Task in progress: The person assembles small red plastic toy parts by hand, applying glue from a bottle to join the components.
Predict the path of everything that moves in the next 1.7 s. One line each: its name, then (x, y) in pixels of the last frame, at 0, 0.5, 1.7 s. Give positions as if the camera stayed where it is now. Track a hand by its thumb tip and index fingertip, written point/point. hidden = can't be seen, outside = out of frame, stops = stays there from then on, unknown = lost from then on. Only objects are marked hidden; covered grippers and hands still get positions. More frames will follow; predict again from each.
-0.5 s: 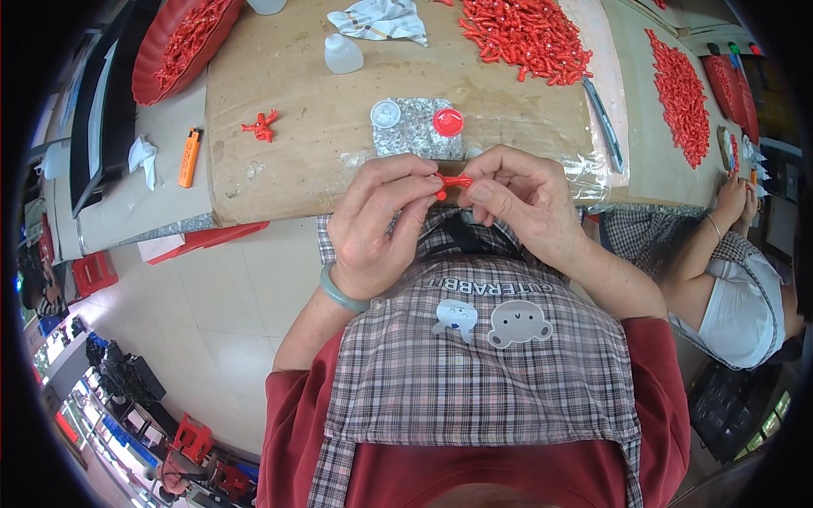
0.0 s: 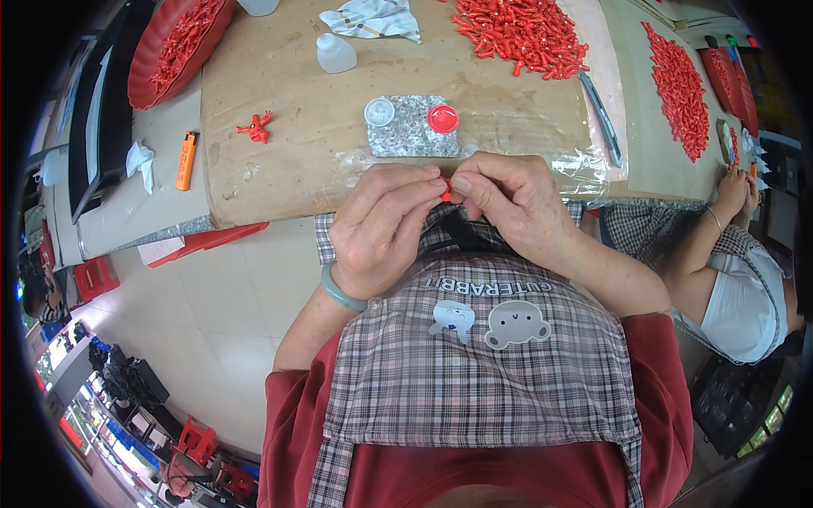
left hand: (431, 193)/(434, 182) (431, 193)/(431, 183) (448, 205)/(447, 183)
right hand: (456, 180)/(455, 193) (449, 183)/(455, 187) (471, 200)/(474, 183)

